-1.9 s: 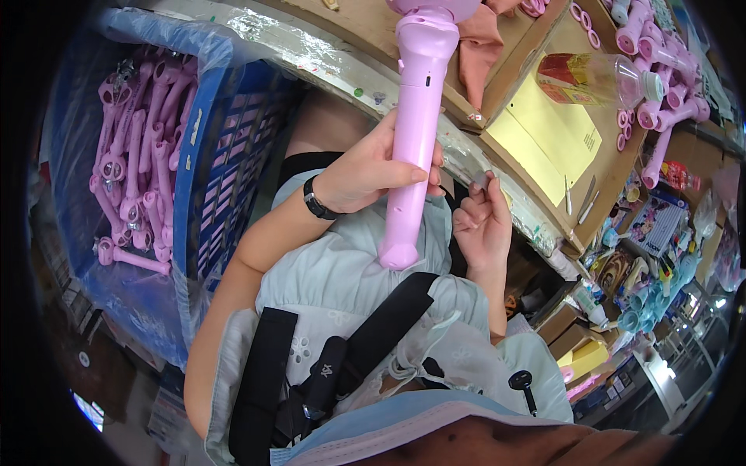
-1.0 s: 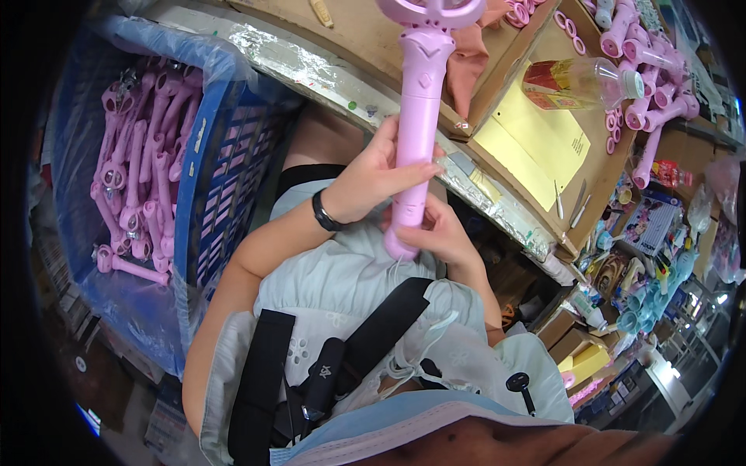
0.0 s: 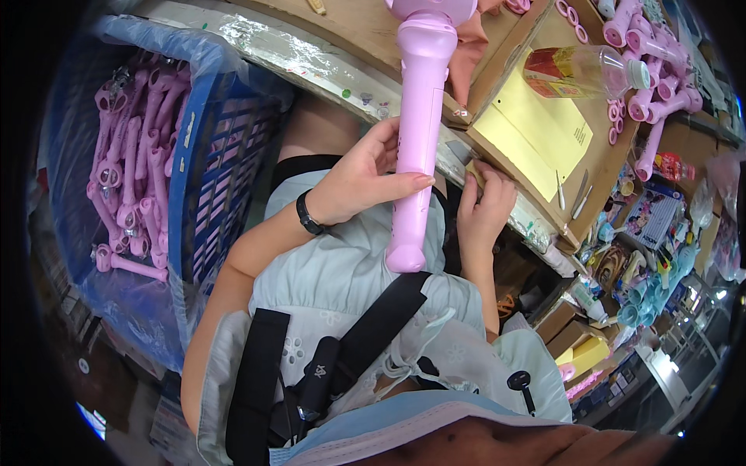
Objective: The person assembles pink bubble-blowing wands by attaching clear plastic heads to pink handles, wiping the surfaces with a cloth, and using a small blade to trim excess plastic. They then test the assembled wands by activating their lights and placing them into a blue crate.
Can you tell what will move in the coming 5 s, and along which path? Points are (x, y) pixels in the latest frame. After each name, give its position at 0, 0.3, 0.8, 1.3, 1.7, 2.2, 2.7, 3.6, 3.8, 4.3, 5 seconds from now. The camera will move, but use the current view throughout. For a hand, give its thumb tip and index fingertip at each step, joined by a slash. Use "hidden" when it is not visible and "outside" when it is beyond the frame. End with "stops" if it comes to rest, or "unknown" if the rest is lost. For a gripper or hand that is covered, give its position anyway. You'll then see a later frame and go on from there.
pink toy wand: (421, 111) (420, 111) (404, 100) (423, 109) (434, 109) (437, 111) (437, 112) (436, 113) (437, 98) (435, 90) (367, 78)
small metal blade: (473, 171) (474, 185) (479, 162) (459, 140) (458, 140) (440, 151) (436, 146) (462, 133) (502, 161) (476, 165) hidden
left hand: (429, 182)/(421, 125) (425, 184)/(427, 134) (418, 171)/(396, 107) (417, 174)/(406, 110) (426, 186)/(423, 133) (432, 188)/(421, 131) (433, 184)/(419, 132) (429, 184)/(419, 132) (422, 183)/(423, 141) (409, 83)/(441, 121) (339, 53)/(388, 62)
right hand: (470, 176)/(478, 166) (468, 182)/(475, 173) (474, 180)/(476, 167) (461, 159)/(466, 148) (460, 157)/(467, 147) (450, 154)/(460, 149) (450, 156)/(458, 151) (470, 148)/(477, 145) (497, 168)/(506, 164) (461, 196)/(469, 192) (421, 226)/(420, 201)

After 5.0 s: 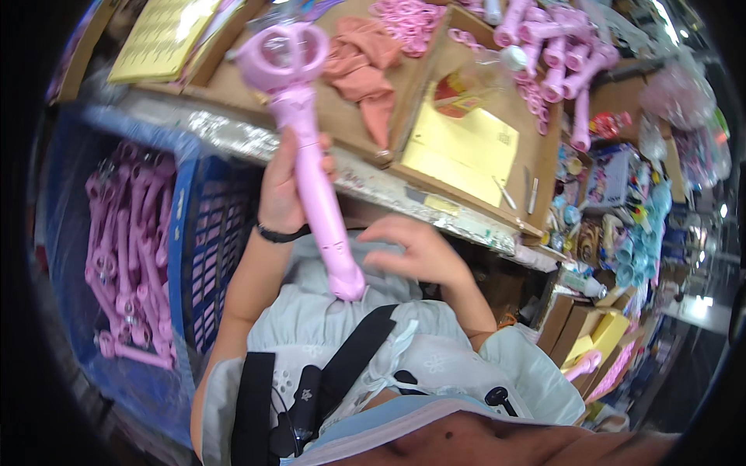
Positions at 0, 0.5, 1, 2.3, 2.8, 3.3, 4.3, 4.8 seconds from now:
pink toy wand: (304, 146) (256, 158) (258, 156) (256, 161) (250, 161) (266, 164) (267, 164) (267, 171)
left hand: (280, 132)/(317, 130) (222, 161)/(254, 111) (205, 195)/(212, 129) (203, 194)/(204, 135) (206, 197)/(204, 137) (260, 186)/(247, 137) (293, 167)/(266, 135) (301, 169)/(267, 137)
right hand: (380, 257)/(375, 237) (498, 137)/(502, 121) (500, 137)/(506, 121) (522, 143)/(521, 139) (552, 143)/(552, 137) (383, 232)/(374, 225) (335, 255)/(323, 249) (317, 227)/(315, 216)

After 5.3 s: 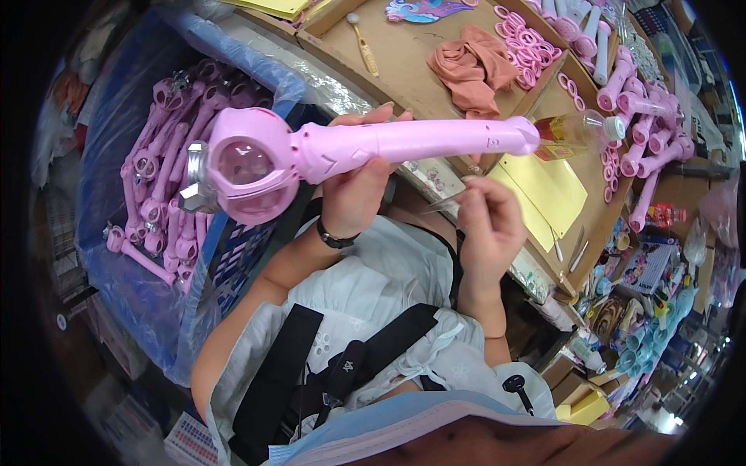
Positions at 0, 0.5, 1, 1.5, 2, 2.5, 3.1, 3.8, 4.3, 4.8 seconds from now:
pink toy wand: (359, 146) (366, 157) (366, 151) (365, 150) (369, 151) stops
clear printed label sticker: (443, 203) (451, 178) (465, 179) (453, 177) (446, 192) (460, 193) (455, 179) stops
left hand: (381, 161)/(362, 113) (377, 180)/(355, 121) (374, 175)/(358, 118) (366, 166)/(358, 117) (370, 168)/(361, 117) (373, 168)/(365, 118) (370, 168)/(375, 121) stops
right hand: (460, 195)/(465, 182) (477, 174)/(482, 162) (500, 185)/(507, 175) (480, 189)/(495, 179) (459, 205)/(517, 160) (494, 198)/(505, 185) (485, 188)/(492, 173) stops

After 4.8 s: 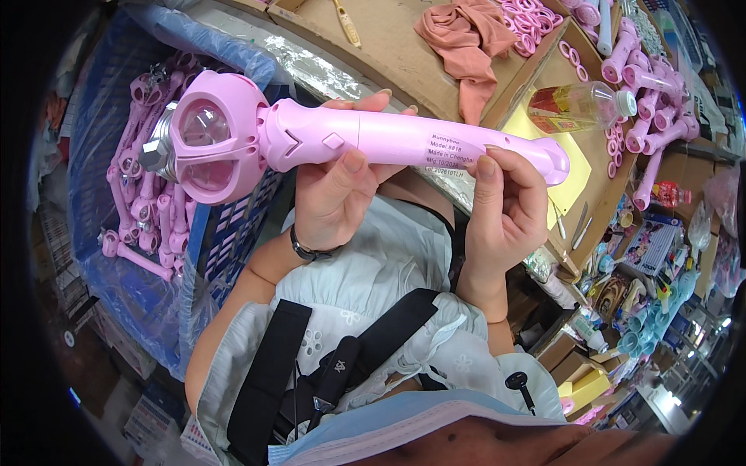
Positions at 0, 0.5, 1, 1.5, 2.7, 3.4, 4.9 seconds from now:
pink toy wand: (352, 136) (352, 136) (352, 136) (352, 138) (315, 140) (410, 17) (395, 76)
clear printed label sticker: (446, 154) (446, 153) (445, 153) (445, 153) (422, 147) (422, 99) hidden
right hand: (481, 165)/(491, 151) (478, 165)/(488, 150) (477, 165)/(486, 151) (475, 167)/(486, 151) (483, 163)/(531, 137) (391, 169)/(431, 138) (375, 217)/(388, 177)

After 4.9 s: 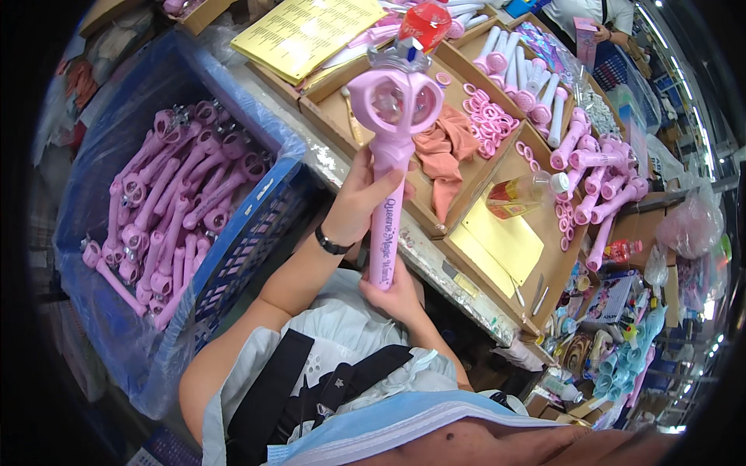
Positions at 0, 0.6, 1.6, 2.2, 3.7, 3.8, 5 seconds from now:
pink toy wand: (389, 172) (396, 177) (569, 119) stops
clear drink bottle with white cap: (525, 193) (525, 193) (525, 193) (560, 216) (580, 253) stops
yellow label sheet: (497, 245) (497, 245) (497, 245) (497, 245) (517, 238) (509, 251) (474, 229)
left hand: (399, 176)/(394, 148) (384, 176)/(404, 144) (424, 241)/(433, 226) (466, 272)/(470, 241) (446, 215)/(456, 190) (444, 215)/(448, 175) (417, 248)/(444, 203)
right hand: (360, 285)/(372, 254) (359, 286)/(373, 260) (566, 126)/(562, 132) (547, 213)/(578, 209) (496, 314)/(510, 290) (484, 319)/(495, 295) (475, 298)/(493, 269)

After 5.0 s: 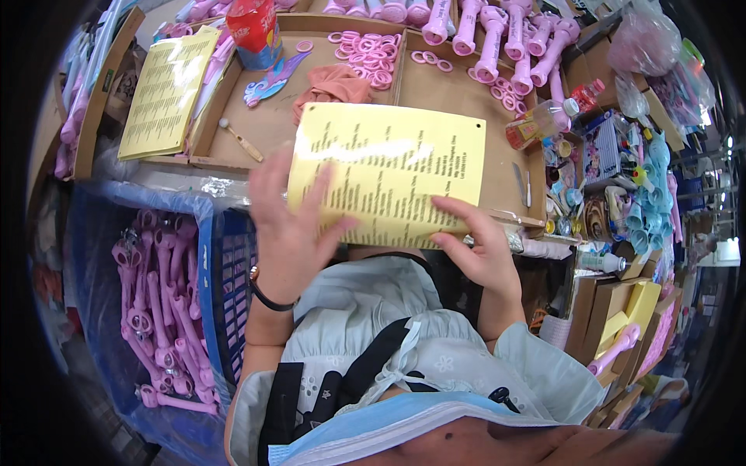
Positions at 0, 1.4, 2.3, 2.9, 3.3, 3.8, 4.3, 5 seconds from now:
clear drink bottle with white cap: (540, 123) (540, 123) (540, 123) (541, 119) (518, 122) (519, 122) (516, 130) (516, 130)
yellow label sheet: (387, 175) (410, 228) (452, 148) (456, 149) (455, 149) (458, 159) (457, 158) (447, 170)
left hand: (347, 226)/(337, 171) (338, 191)/(344, 195) (436, 182)/(441, 146) (441, 184)/(441, 147) (440, 172)/(435, 140) (428, 176)/(435, 123) (421, 178)/(432, 144) (306, 322)/(296, 308)
right hand: (439, 237)/(438, 199) (478, 171)/(471, 173) (492, 126)/(499, 124) (524, 115)/(555, 115) (501, 120)/(534, 114) (500, 123)/(535, 117) (509, 164)/(538, 155) (484, 301)/(471, 312)

